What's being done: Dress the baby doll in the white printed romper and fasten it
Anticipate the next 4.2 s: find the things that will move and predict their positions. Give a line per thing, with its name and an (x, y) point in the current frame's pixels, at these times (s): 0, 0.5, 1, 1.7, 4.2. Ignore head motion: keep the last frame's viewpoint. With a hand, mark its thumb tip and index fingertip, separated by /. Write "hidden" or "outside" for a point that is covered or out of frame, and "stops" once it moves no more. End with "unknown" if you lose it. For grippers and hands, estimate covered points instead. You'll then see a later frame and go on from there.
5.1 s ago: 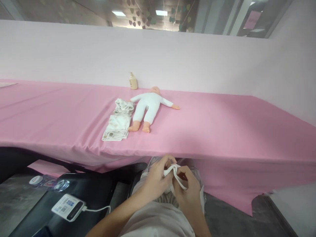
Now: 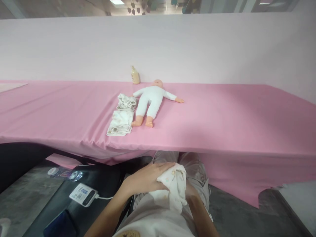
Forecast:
white cloth with orange print: (174, 184) (94, 103) (113, 119) (122, 114) (122, 116)
left hand: (170, 188)/(180, 164) (95, 122)/(90, 103) (108, 126)/(110, 118) (114, 120)/(120, 118) (182, 184)/(194, 180)

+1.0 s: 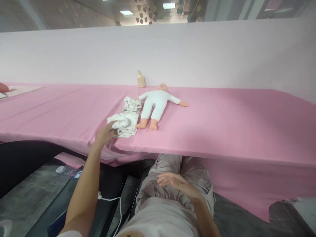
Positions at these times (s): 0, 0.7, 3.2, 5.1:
white printed romper: (132, 103) (132, 103) hidden (194, 173)
white cloth with orange print: (119, 121) (128, 117) stops
folded green-printed cloth: (132, 109) (132, 109) hidden (224, 136)
left hand: (114, 128)/(116, 121) (120, 123)/(126, 121) (186, 189)/(198, 186) (172, 171)/(179, 174)

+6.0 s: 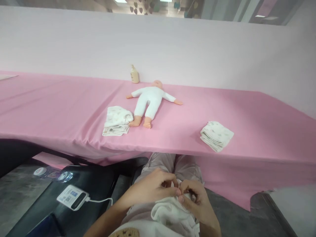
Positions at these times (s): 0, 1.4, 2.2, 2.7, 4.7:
white printed romper: (172, 212) (176, 194) (177, 193) (178, 176) (141, 175)
left hand: (180, 194)/(177, 192) (170, 172)/(164, 180) (178, 175)/(184, 163) (152, 156)/(161, 150) (150, 162)/(153, 160)
right hand: (177, 194)/(182, 201) (198, 179)/(186, 173) (194, 181)/(183, 171) (207, 179)/(202, 179) (177, 172)/(173, 165)

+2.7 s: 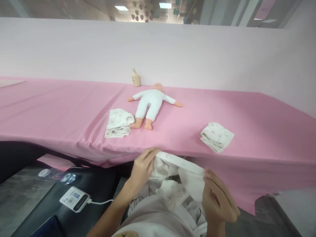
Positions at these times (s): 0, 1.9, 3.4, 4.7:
white printed romper: (178, 176) (142, 175) (170, 176) (181, 174)
left hand: (152, 157)/(161, 151) (150, 161)/(153, 160) (174, 172)/(179, 173) (178, 181)/(186, 175)
right hand: (207, 179)/(202, 179) (178, 172)/(174, 166) (177, 178)/(174, 172) (192, 178)/(189, 170)

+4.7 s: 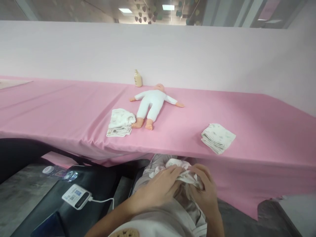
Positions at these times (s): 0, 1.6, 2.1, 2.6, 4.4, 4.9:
white printed romper: (181, 174) (181, 177) (174, 180) (175, 175) hidden (179, 140)
left hand: (178, 181)/(186, 175) (166, 168)/(169, 168) (163, 163)/(167, 164) (161, 159)/(163, 159) unknown
right hand: (192, 178)/(189, 170) (203, 173)/(199, 168) (186, 175)/(186, 171) (199, 173)/(198, 169) unknown

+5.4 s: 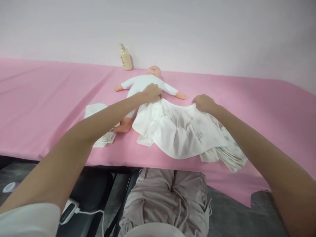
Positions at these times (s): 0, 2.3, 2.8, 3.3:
baby doll with white body: (144, 87) hidden hidden (200, 102)
white printed romper: (178, 128) (186, 107) (183, 110) (183, 110)
right hand: (199, 105)/(192, 104) (155, 105)/(153, 101) (168, 80)/(164, 82) (218, 73)/(205, 75)

